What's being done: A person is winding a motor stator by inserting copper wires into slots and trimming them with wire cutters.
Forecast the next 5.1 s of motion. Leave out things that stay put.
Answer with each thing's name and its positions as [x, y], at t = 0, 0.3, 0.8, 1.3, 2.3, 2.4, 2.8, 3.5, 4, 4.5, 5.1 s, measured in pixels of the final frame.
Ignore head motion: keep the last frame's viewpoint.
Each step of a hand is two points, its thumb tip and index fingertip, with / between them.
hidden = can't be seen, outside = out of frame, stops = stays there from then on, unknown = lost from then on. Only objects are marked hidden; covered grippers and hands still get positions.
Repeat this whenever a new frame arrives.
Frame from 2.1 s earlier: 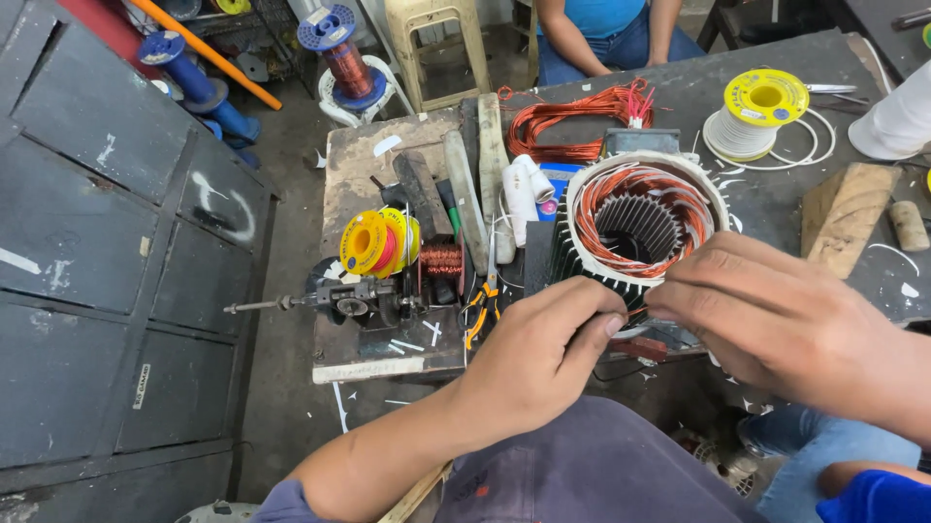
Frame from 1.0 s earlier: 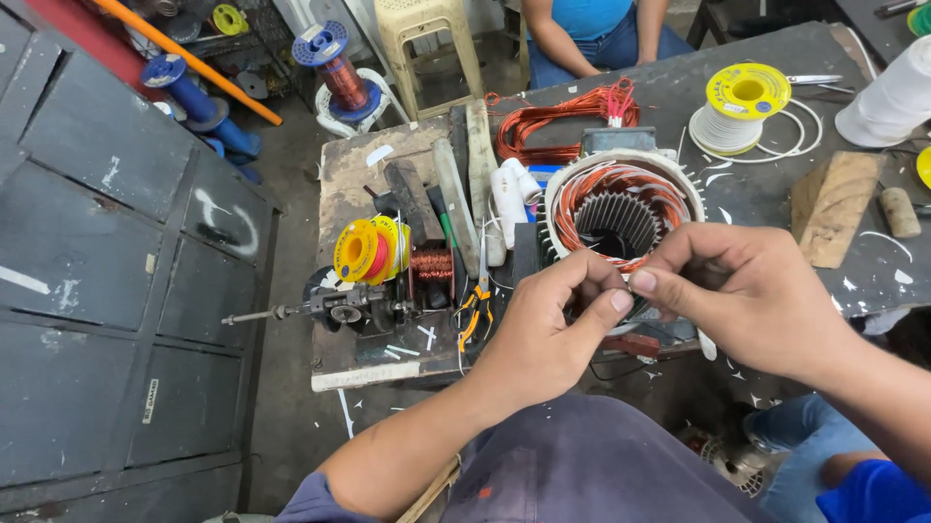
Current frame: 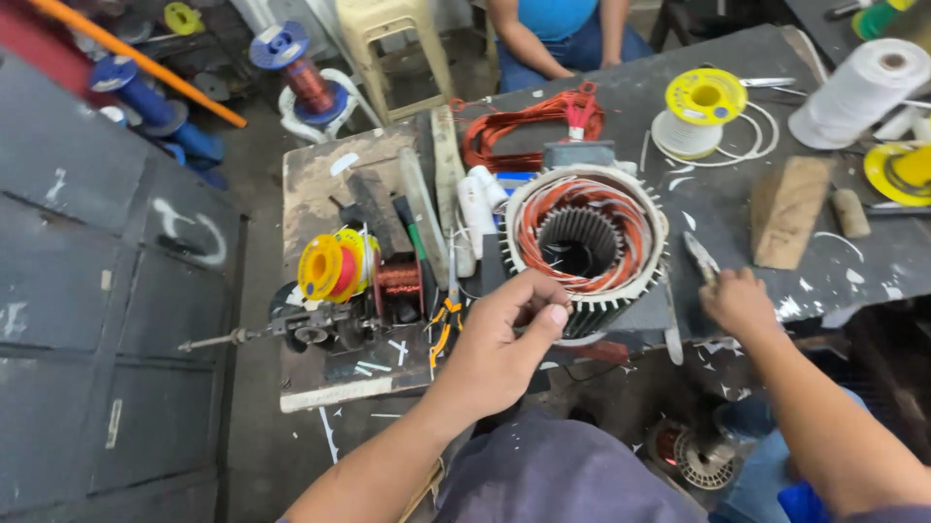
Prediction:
steel pliers with cream handles: [708, 270] [797, 241] [720, 300] [708, 309] [707, 317] [707, 318] [707, 321] [696, 327] [711, 317] [696, 316] [691, 320]
long strand of copper wire: [570, 302] [585, 293] [663, 317] [680, 338] [690, 353] [691, 355] [691, 355] [683, 366] [678, 342] [682, 343] [674, 349]
left hand: [559, 308]/[567, 311] [579, 296]/[585, 303] [653, 325]/[663, 329] [667, 346]/[672, 343] [672, 359]/[677, 354] [674, 365]/[680, 361] [678, 363]/[676, 363] [666, 372]/[671, 374] [653, 354]/[660, 345] [657, 354]/[664, 350] [655, 358]/[656, 358]
right hand: [707, 286]/[720, 284] [762, 260]/[755, 260] [711, 302]/[688, 269] [683, 337]/[683, 279] [684, 297]/[672, 285] [692, 297]/[687, 291] [685, 299]/[677, 293] [668, 300]/[671, 303] [677, 312]/[667, 313] [671, 331]/[675, 320] [657, 329]/[672, 325]

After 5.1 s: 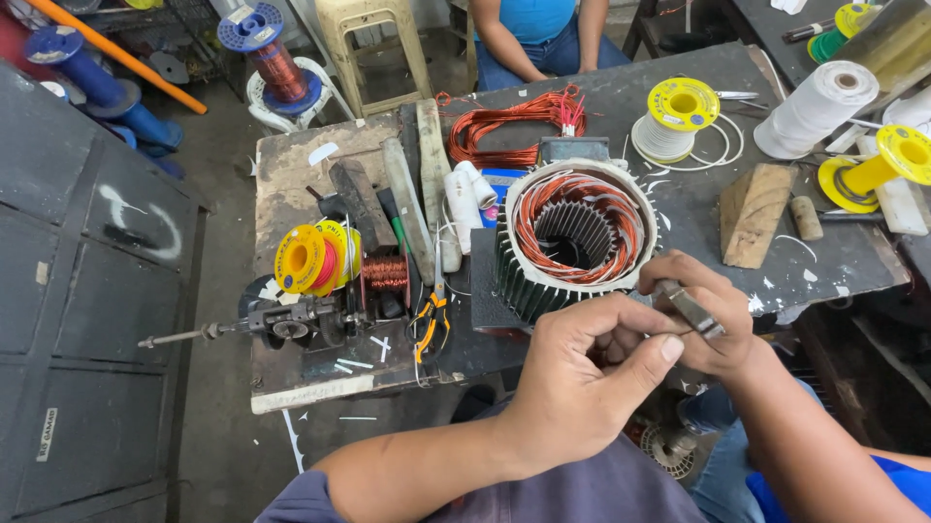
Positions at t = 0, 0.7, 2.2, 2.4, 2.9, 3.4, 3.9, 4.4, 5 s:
steel pliers with cream handles: [689, 309] [692, 319] [824, 179] [833, 176] [735, 219] [754, 205] [686, 261] stops
long strand of copper wire: [684, 334] [653, 305] [620, 246] [632, 236] [553, 370] [594, 373] [565, 342] [620, 329] [596, 357]
left hand: [673, 341]/[672, 342] [651, 316]/[647, 320] [503, 336]/[503, 352] [482, 358]/[481, 374] [540, 263]/[537, 227] [650, 249]/[670, 241] [591, 189]/[606, 181] [604, 161]/[619, 160] [540, 199]/[544, 198]
right hand: [662, 316]/[673, 314] [700, 344]/[686, 353] [854, 236]/[845, 263] [853, 237]/[856, 222] [772, 247]/[782, 253] [764, 255]/[769, 250] [679, 287]/[693, 272] [591, 246]/[571, 238] [556, 275]/[541, 271]

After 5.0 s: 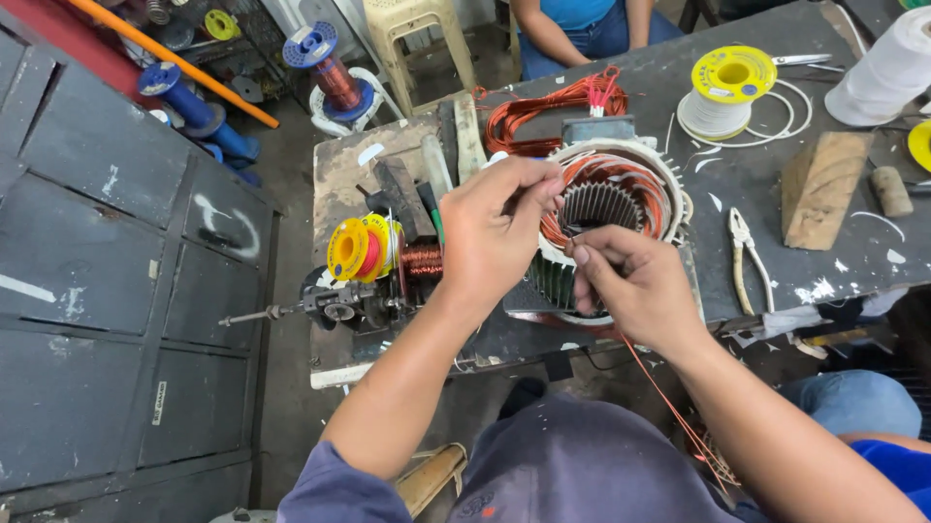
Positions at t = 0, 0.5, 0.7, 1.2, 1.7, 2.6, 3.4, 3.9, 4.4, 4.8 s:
long strand of copper wire: [618, 328] [609, 298] [551, 259] [550, 291] [560, 292] [578, 292] [607, 281] [603, 243] [640, 202] [647, 210]
left hand: [554, 169]/[558, 168] [477, 247]/[490, 244] [481, 267]/[494, 275] [503, 317]/[507, 332] [476, 348]/[474, 362] [514, 312]/[508, 320] [561, 299]/[558, 307] [583, 247]/[599, 251] [626, 201]/[638, 210] [637, 210]/[648, 210]
right hand: [582, 249]/[567, 246] [571, 260]/[555, 256] [572, 265]/[556, 258] [583, 299]/[564, 281] [602, 315]/[586, 286] [640, 298]/[649, 294] [684, 276]/[694, 274] [628, 254]/[646, 264] [767, 245]/[764, 247] [722, 289]/[752, 277]

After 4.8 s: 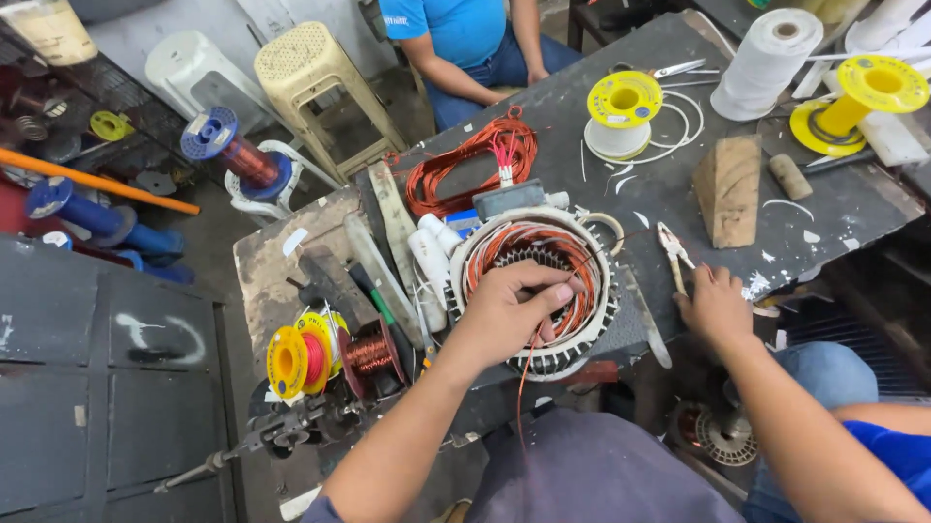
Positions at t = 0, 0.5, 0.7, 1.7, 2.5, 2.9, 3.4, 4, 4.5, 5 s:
steel pliers with cream handles: [676, 259] [707, 289] [671, 324] [643, 341] [654, 296] [657, 272] [643, 294] [745, 368] [850, 403] [886, 411]
long strand of copper wire: [576, 285] [569, 283] [574, 281] [595, 295] [634, 234] [642, 217] [655, 236] [764, 342] [846, 390] [841, 365]
left hand: [566, 288]/[577, 283] [564, 295]/[585, 282] [566, 294]/[583, 284] [580, 313]/[601, 306] [629, 273]/[670, 244] [637, 252]/[694, 237] [650, 269]/[678, 284] [732, 349]/[735, 359] [806, 390]/[785, 410] [831, 396]/[811, 430]
right hand: [672, 302]/[696, 283] [700, 342]/[692, 325] [687, 360]/[660, 346] [683, 381]/[672, 373] [661, 322]/[664, 313] [667, 288]/[682, 295] [621, 368]/[644, 324] [851, 449]/[804, 396] outside/[881, 450] outside

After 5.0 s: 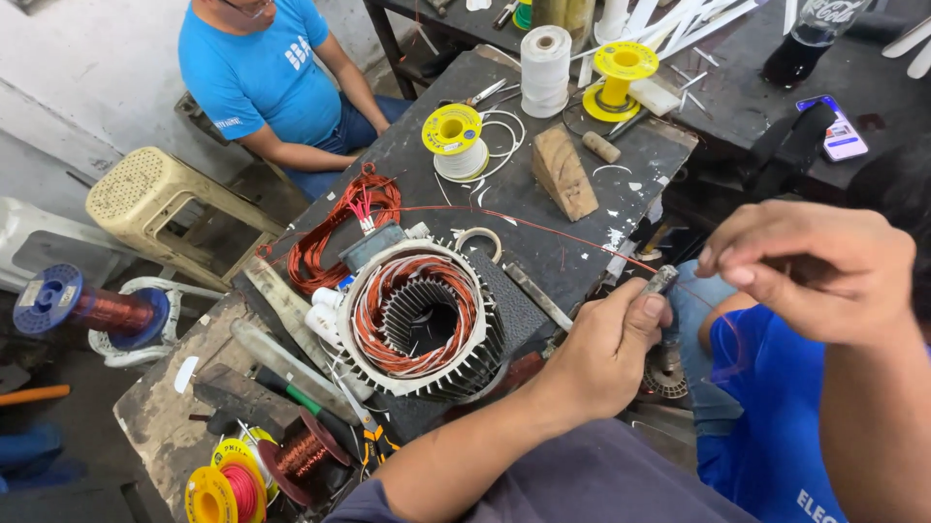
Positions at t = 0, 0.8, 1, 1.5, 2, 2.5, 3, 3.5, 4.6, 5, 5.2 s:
steel pliers with cream handles: [655, 288] [636, 272] [639, 272] [639, 271] [690, 280] [687, 283] [683, 290] [687, 290] [683, 299] [675, 315] [672, 317]
long strand of copper wire: [652, 272] [655, 264] [657, 264] [637, 254] [691, 258] [674, 260] [700, 279] [683, 273] [677, 283] [692, 303] [689, 305]
left hand: [654, 298]/[663, 331] [636, 282]/[640, 304] [640, 281]/[646, 299] [641, 282]/[640, 309] [690, 288]/[682, 301] [692, 290]/[690, 281] [682, 287]/[682, 299] [691, 292]/[697, 303] [680, 299]/[693, 293] [677, 313]/[687, 305] [672, 316]/[678, 306]
right hand: [734, 278]/[726, 276] [684, 279]/[676, 276] [672, 279]/[672, 265] [678, 291]/[671, 266] [719, 275]/[730, 273] [713, 269]/[714, 287] [715, 281]/[717, 291] [713, 282]/[717, 289] [718, 293]/[715, 289] [702, 309]/[707, 300] [698, 309]/[701, 309]

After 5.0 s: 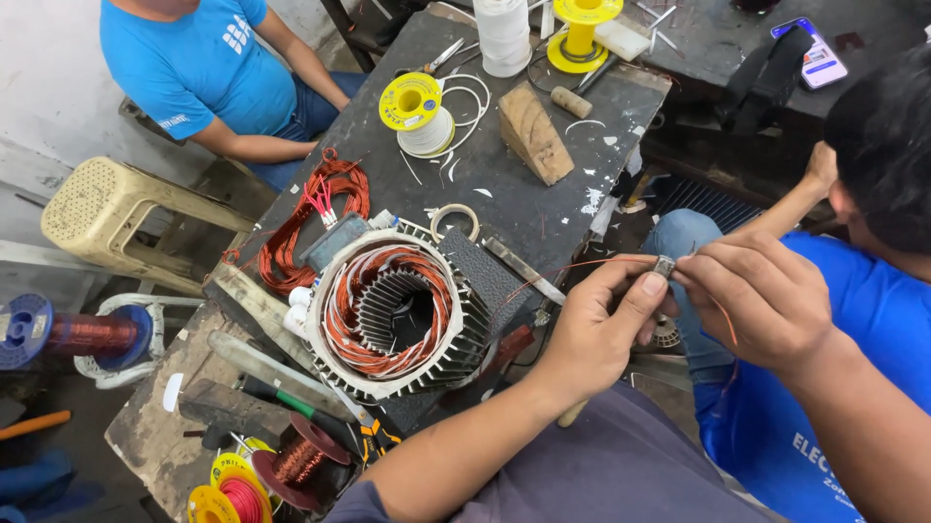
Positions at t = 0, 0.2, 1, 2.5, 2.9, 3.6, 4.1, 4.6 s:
steel pliers with cream handles: [655, 282] [652, 284] [632, 299] [610, 298] [603, 298] [619, 314] stops
long strand of copper wire: [672, 267] [669, 270] [649, 280] [621, 275] [624, 280] [636, 295] [635, 290] [635, 304]
left hand: [656, 280]/[668, 269] [652, 284]/[658, 271] [627, 284]/[636, 274] [597, 278]/[604, 281] [591, 269]/[599, 276] [607, 296]/[610, 298] [621, 320]/[617, 286] [622, 321]/[624, 299]
right hand: [682, 274]/[687, 263] [678, 274]/[682, 273] [661, 286]/[681, 314] [629, 272]/[647, 304] [647, 295]/[641, 280] [644, 293]/[662, 324] [646, 289]/[652, 318] [644, 297]/[653, 331]

